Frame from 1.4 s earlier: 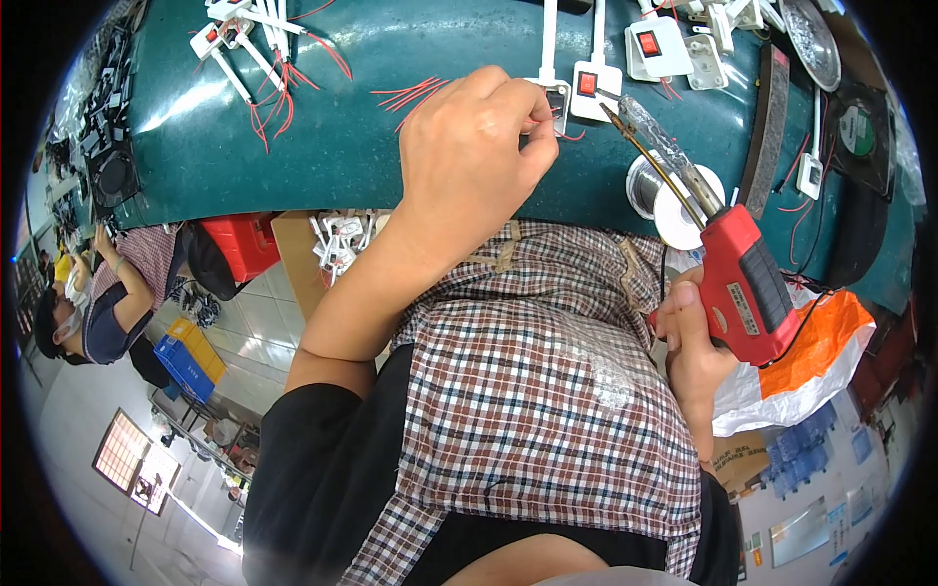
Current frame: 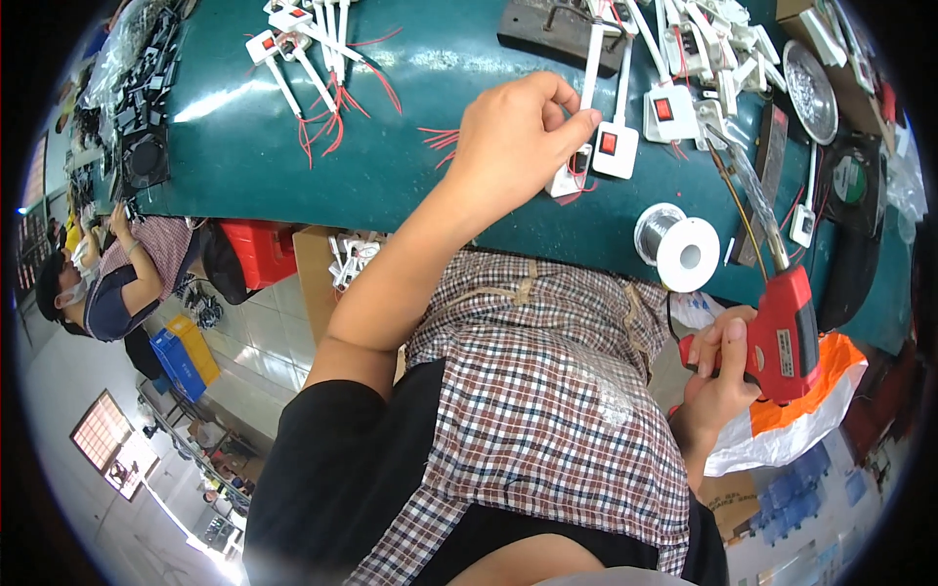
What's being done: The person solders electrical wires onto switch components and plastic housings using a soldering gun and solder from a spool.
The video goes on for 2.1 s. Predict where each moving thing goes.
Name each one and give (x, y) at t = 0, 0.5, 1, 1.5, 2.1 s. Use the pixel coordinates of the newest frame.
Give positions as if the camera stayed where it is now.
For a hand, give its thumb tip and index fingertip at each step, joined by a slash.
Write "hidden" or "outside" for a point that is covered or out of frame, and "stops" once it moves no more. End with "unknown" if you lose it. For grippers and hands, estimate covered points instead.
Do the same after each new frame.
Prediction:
red soldering gun: (780, 325) (801, 329) (807, 347) (812, 342) (838, 363)
white switch housing with stem and red wires: (573, 161) outside stops
white switch housing with stem: (616, 144) (616, 144) (612, 143) (612, 214) (645, 208)
white switch housing with stem: (670, 111) (670, 111) (670, 111) (661, 125) (684, 162)
white switch housing with stem and red wires: hidden hidden hidden (689, 159) (757, 217)
left hand: (588, 123)/(563, 111) (360, 22)/(373, 6) (627, 115)/(590, 105) (645, 171)/(629, 169) (660, 170)/(654, 159)
right hand: (730, 317)/(725, 321) (760, 320)/(750, 320) (767, 329)/(756, 336) (773, 328)/(765, 323) (805, 343)/(798, 336)

